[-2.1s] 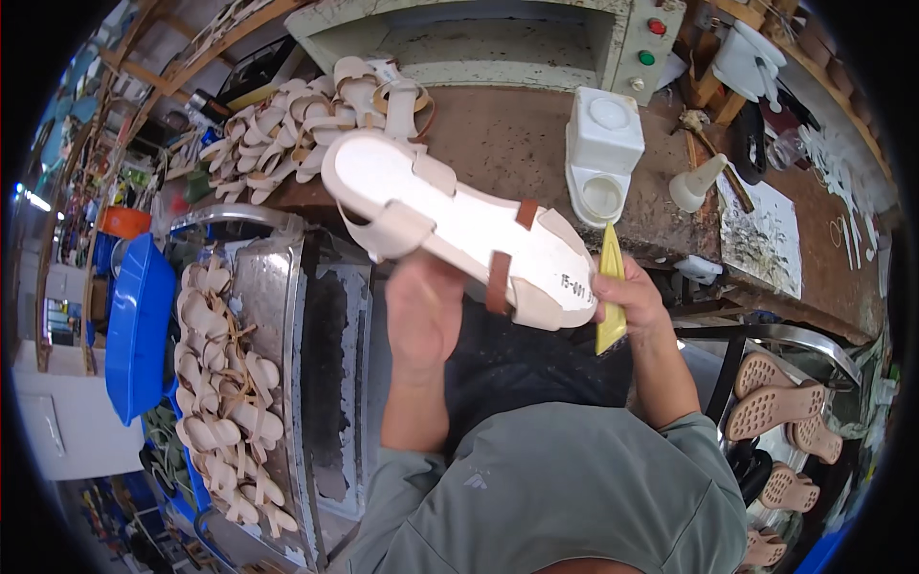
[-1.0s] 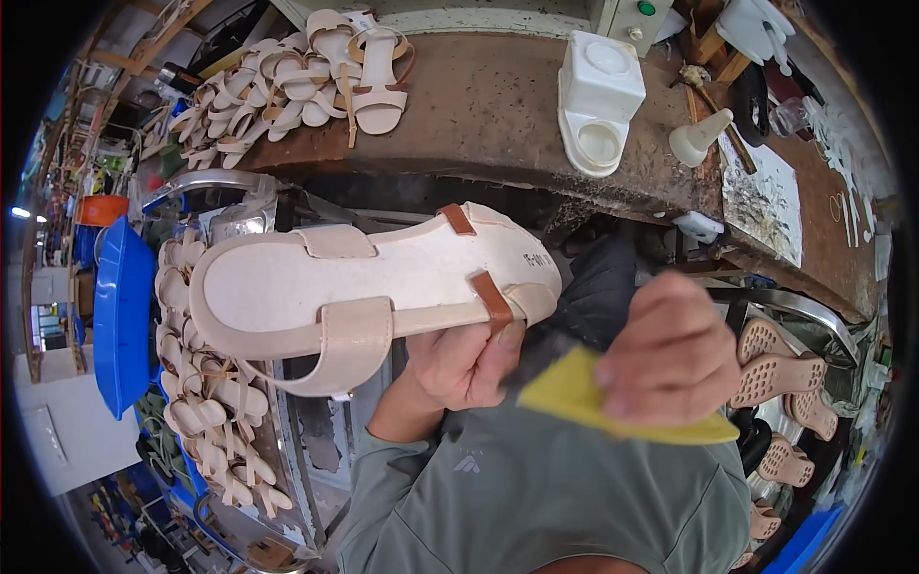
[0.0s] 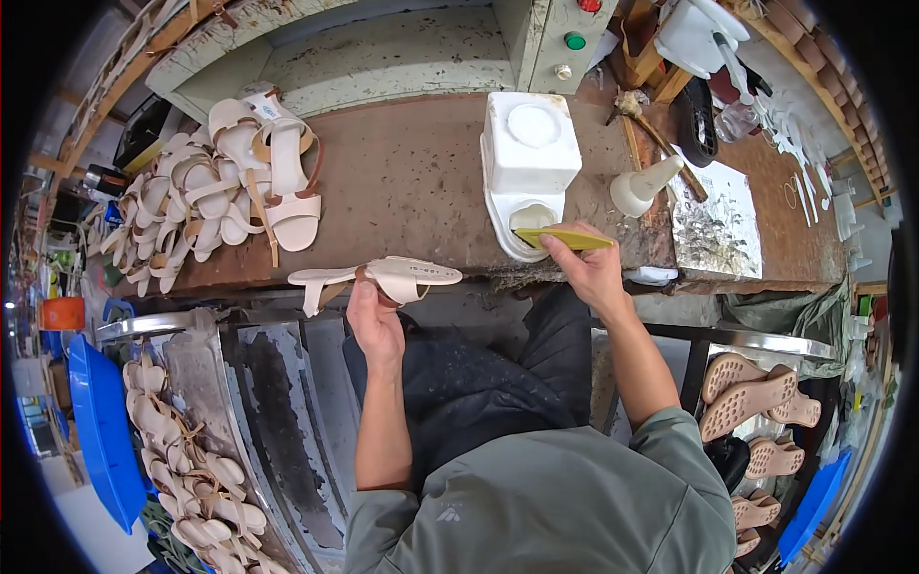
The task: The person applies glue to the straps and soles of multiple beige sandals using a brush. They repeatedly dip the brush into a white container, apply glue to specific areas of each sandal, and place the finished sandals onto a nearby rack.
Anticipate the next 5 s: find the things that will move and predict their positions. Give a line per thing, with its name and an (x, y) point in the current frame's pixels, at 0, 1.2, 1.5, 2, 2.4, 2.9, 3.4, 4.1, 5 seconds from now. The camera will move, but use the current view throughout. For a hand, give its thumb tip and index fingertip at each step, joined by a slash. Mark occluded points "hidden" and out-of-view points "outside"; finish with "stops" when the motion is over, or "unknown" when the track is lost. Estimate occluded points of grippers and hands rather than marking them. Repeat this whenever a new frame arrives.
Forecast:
beige sandal with brown strap: (376, 277) (427, 418) (419, 448) (358, 457) (355, 460) (359, 452) (407, 461) (399, 476) (356, 453)
yellow glue brush: (563, 238) (555, 497) (571, 529) (575, 488) (593, 524) (583, 501) (595, 495) (571, 493) (613, 540)
left hand: (370, 285)/(381, 263) (431, 499)/(451, 485) (427, 517)/(466, 489) (476, 523)/(470, 509) (474, 506)/(469, 489) (428, 499)/(429, 479) (438, 517)/(451, 497) (442, 539)/(453, 517) (363, 504)/(354, 415)
right hand: (550, 242)/(550, 234) (536, 504)/(540, 489) (553, 535)/(558, 522) (557, 501)/(555, 483) (579, 552)/(581, 532) (569, 519)/(572, 494) (583, 512)/(582, 491) (549, 502)/(544, 488) (637, 554)/(608, 543)

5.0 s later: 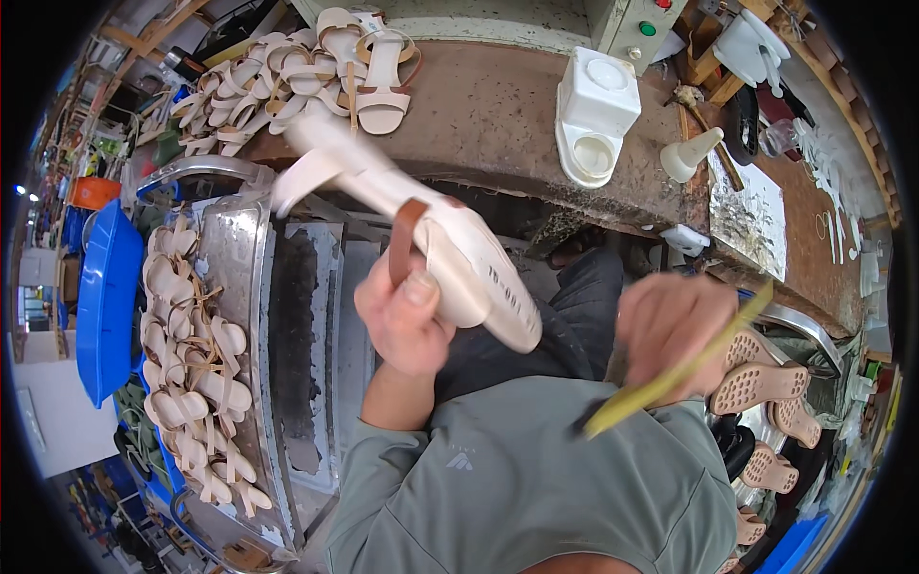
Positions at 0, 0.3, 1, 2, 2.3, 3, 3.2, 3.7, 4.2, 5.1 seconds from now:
beige sandal with brown strap: (424, 230) (457, 281) (427, 266) (471, 288) (489, 284) (484, 275) (472, 280) (453, 289) (401, 269) (432, 152)
yellow glue brush: (672, 366) (606, 207) (625, 223) (590, 381) (625, 418) (603, 449) (588, 427) (604, 446) (660, 237) (570, 250)
left hand: (413, 282)/(430, 202) (365, 288)/(423, 262) (453, 310)/(446, 277) (480, 332)/(460, 289) (477, 342)/(458, 296) (492, 337)/(488, 294) (504, 330)/(505, 282) (484, 327)/(494, 291) (377, 312)/(350, 283) (482, 224)/(478, 184)
right hand: (699, 384)/(665, 377) (606, 166)/(573, 174) (629, 181)/(611, 216) (574, 383)/(571, 380) (607, 397)/(604, 399) (585, 412)/(581, 427) (579, 411)/(572, 416) (574, 438)/(582, 408) (651, 209)/(627, 215) (545, 223)/(540, 250)

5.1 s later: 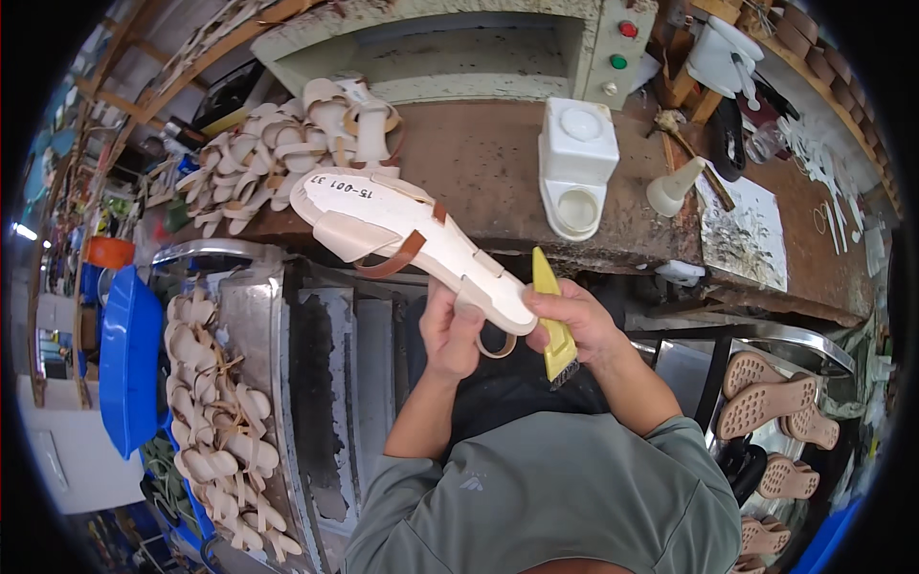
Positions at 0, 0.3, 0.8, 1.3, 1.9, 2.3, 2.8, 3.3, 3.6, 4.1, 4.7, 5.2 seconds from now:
beige sandal with brown strap: (416, 241) (459, 261) (432, 235) (428, 241) (435, 235) (451, 247) (473, 241) (490, 260) (486, 287) (475, 315) (469, 313) (462, 316)
yellow glue brush: (553, 319) (626, 222) (575, 283) (549, 300) (538, 311) (606, 221) (606, 219) (580, 289) (584, 341) (587, 382) (602, 408) (609, 431)
left hand: (467, 307)/(463, 265) (443, 287)/(457, 294) (472, 287)/(469, 288) (475, 302)/(473, 273) (460, 298)/(477, 269) (455, 288)/(479, 278) (476, 293)/(503, 303) (507, 357)/(526, 371) (508, 400)/(528, 403) (500, 435)/(521, 430) (490, 434)/(506, 432) (486, 439)/(499, 433)
right hand: (528, 296)/(526, 321) (623, 215)/(613, 213) (559, 264)/(540, 279) (525, 285)/(519, 299) (514, 291)/(506, 312) (595, 221)/(595, 214) (596, 224)/(597, 228) (566, 300)/(574, 276) (559, 352)/(574, 327) (564, 392)/(577, 372) (581, 419)/(587, 397) (591, 445)/(590, 423)

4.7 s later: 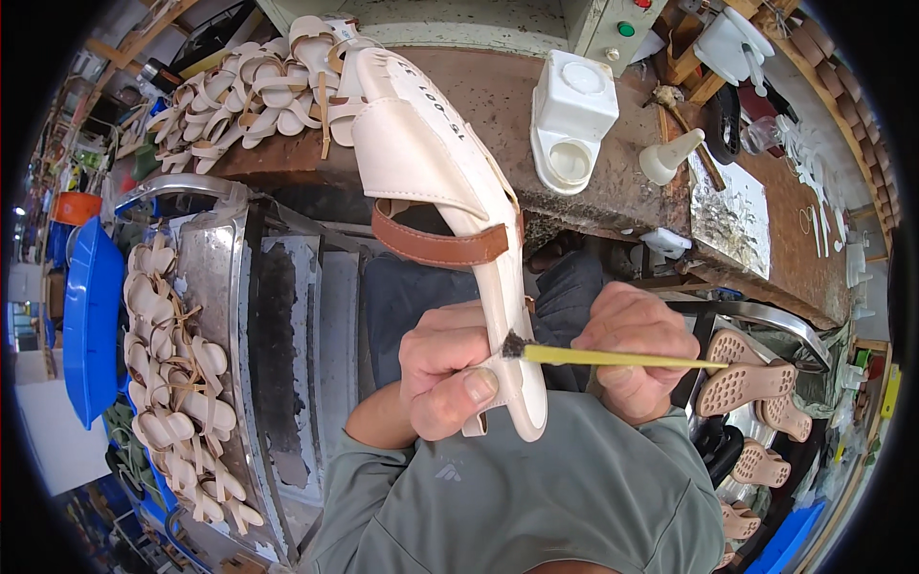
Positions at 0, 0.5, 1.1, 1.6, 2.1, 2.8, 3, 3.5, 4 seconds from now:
beige sandal with brown strap: (467, 237) (459, 238) (466, 250) (447, 249) (417, 277) (380, 63) outside hidden hidden
yellow glue brush: (615, 357) (623, 385) (624, 307) (573, 386) (562, 344) (506, 175) (460, 57) outside outside
left hand: (486, 382)/(500, 383) (482, 389)/(492, 384) (493, 403)/(492, 403) (422, 374)/(464, 387) (374, 412)/(430, 386) (339, 178)/(322, 167) (355, 118)/(366, 97) unknown
right hand: (590, 370)/(599, 344) (600, 402)/(602, 374) (597, 310)/(612, 286) (548, 396)/(554, 374) (529, 348)/(538, 328) (464, 171)/(469, 193) (412, 53)/(426, 84) outside outside

